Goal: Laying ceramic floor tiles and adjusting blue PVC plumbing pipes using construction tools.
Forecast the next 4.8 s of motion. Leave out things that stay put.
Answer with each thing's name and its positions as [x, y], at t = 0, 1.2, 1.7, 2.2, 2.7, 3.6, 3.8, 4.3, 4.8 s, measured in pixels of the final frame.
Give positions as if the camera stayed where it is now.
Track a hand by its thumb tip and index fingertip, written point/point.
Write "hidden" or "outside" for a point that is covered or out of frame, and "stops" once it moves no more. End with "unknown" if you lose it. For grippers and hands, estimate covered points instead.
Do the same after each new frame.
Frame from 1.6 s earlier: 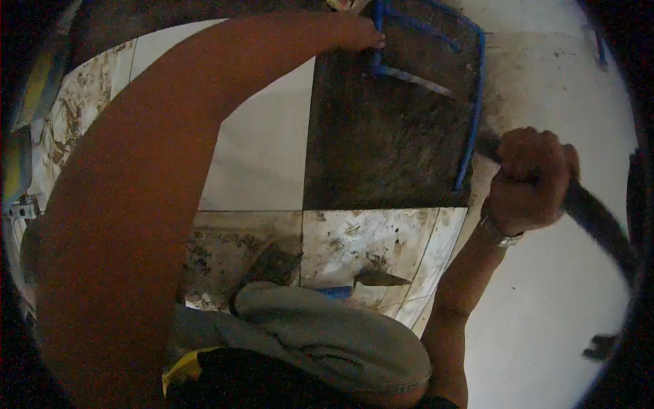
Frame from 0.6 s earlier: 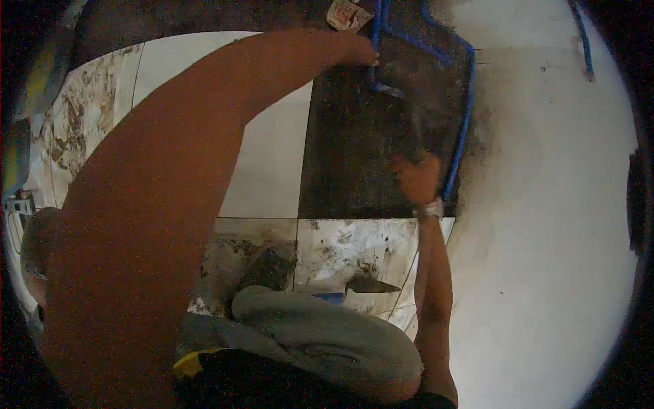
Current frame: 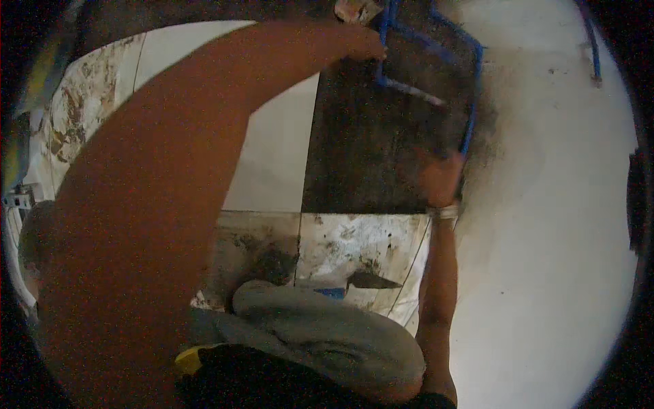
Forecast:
black claw hammer: [450, 128] [450, 125] [400, 125] [388, 127] [550, 216] [391, 121] [552, 151] [416, 123] [388, 124]
right hand: [419, 159]/[423, 151] [423, 159]/[427, 153] [390, 158]/[400, 155] [386, 157]/[394, 150] [445, 152]/[453, 134] [385, 159]/[393, 160] [462, 150]/[458, 141] [398, 160]/[405, 156] [380, 162]/[388, 158]

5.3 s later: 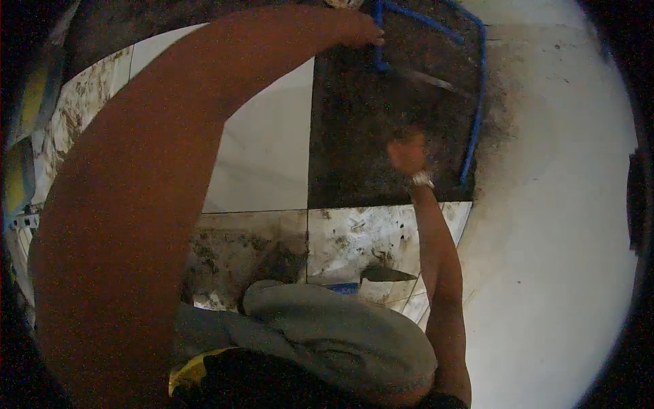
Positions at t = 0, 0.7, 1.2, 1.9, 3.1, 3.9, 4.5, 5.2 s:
black claw hammer: [403, 110] [395, 111] [390, 111] [332, 179] [227, 182] [51, 211] [85, 339] [47, 276]
small wooden-handled hammer: hidden hidden hidden [240, 53] [240, 53] hidden hidden [297, 68]
left hand: [364, 39]/[382, 40] [375, 40]/[380, 34] [371, 45]/[382, 43] [361, 53]/[378, 55] [153, 175]/[158, 140] [64, 204]/[75, 183] [85, 324]/[90, 322] [55, 274]/[56, 277]
right hand: [402, 132]/[403, 135] [387, 144]/[396, 146] [389, 145]/[394, 142] [327, 223]/[337, 225] [292, 200]/[291, 181] [90, 212]/[76, 192] [103, 141]/[119, 128] [228, 25]/[245, 18]

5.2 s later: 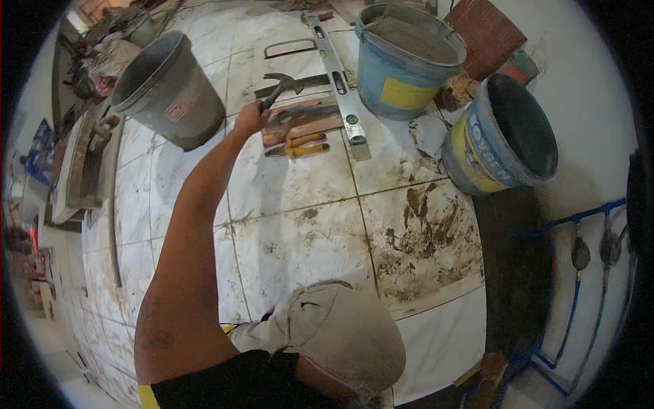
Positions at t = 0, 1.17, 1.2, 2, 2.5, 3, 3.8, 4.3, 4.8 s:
black claw hammer: [271, 98] [291, 99] stops
small wooden-handled hammer: [466, 377] [378, 227] [360, 211] hidden hidden hidden hidden hidden hidden
silver spirit level: [336, 80] [336, 80] [336, 80] [336, 80] [336, 73] [265, 43] [491, 332] [482, 357] [477, 357]
left hand: [269, 113]/[261, 110] [346, 158]/[354, 148] [353, 175]/[362, 169] [333, 128]/[334, 112] [358, 112]/[355, 117] [298, 116]/[302, 107] [452, 313]/[468, 299] [469, 321]/[479, 312] [469, 324]/[479, 318]
right hand: [489, 355]/[491, 359] [400, 218]/[410, 219] [398, 211]/[407, 211] outside outside outside [388, 398]/[388, 394] [348, 391]/[347, 389] [354, 396]/[353, 394]

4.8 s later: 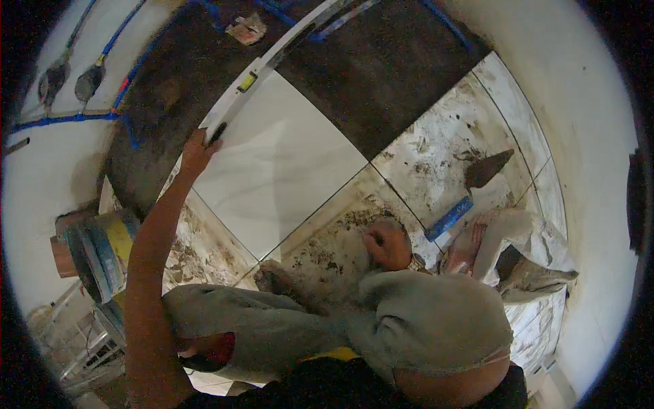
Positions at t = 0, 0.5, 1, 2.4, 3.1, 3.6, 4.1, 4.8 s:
silver spirit level: [271, 57] [263, 61] [262, 67] [146, 317] [189, 347] [193, 336] [181, 343] [157, 352]
left hand: [220, 141]/[208, 133] [218, 144]/[207, 135] [218, 145]/[207, 136] [208, 325]/[211, 319] [192, 343]/[198, 338] [187, 337]/[191, 333] [188, 344]/[194, 350] [122, 331]/[125, 325]
right hand: [369, 239]/[371, 236] [365, 239]/[367, 235] [366, 240]/[367, 235] [353, 211]/[356, 206] [349, 157]/[353, 153] unknown

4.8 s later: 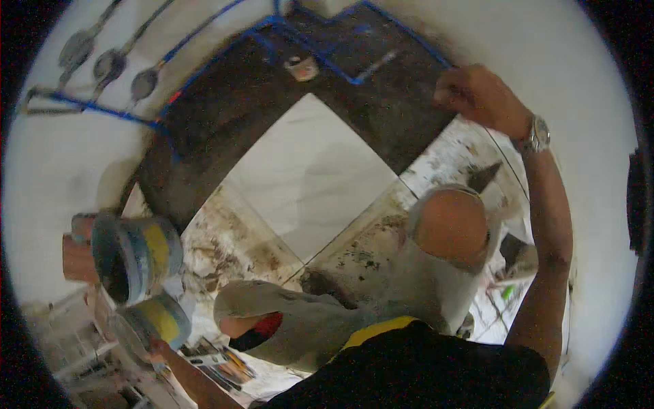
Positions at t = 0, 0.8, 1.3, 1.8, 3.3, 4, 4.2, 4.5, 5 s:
blue bucket of mortar: [151, 325] [187, 333] [204, 328] [204, 328] [205, 335] [207, 360] [206, 360] [205, 361] [208, 353]
blue-handled trowel: [480, 180] [480, 180] [480, 180] [480, 180] [462, 158] [213, 332] [219, 336] [230, 323] [200, 331]
left hand: [138, 341]/[141, 336] [208, 362]/[201, 350] outside/[236, 407] [180, 316]/[169, 316] [172, 349]/[167, 342] [187, 359]/[185, 358] stops
right hand: [444, 95]/[450, 91] [368, 69]/[373, 65] [377, 112]/[383, 109] [453, 122]/[455, 123] [478, 186]/[479, 176] [215, 339]/[212, 330] [221, 345]/[218, 334] [231, 341]/[228, 320] [206, 346]/[202, 320]

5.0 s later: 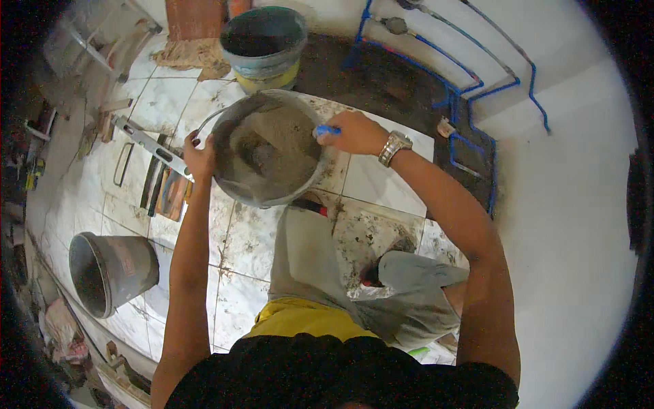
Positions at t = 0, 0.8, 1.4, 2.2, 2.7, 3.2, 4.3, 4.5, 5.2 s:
blue bucket of mortar: [269, 148] [255, 155] [250, 159] [259, 159] [264, 155] [267, 149] stops
blue-handled trowel: [305, 133] [482, 163] [459, 171] [441, 165] [474, 182] [427, 139] [292, 150] [281, 153] [293, 144]
left hand: [211, 137]/[195, 133] [191, 142]/[175, 132] [185, 146]/[178, 131] [193, 147]/[172, 128] [195, 142]/[185, 124] [211, 134]/[198, 127] stops
right hand: [323, 140]/[332, 131] [490, 175]/[493, 186] [450, 184]/[455, 186] [440, 169]/[441, 174] [460, 200]/[465, 200] [436, 166]/[439, 150] [310, 156]/[318, 151] [298, 160]/[307, 155] [308, 151]/[322, 150]

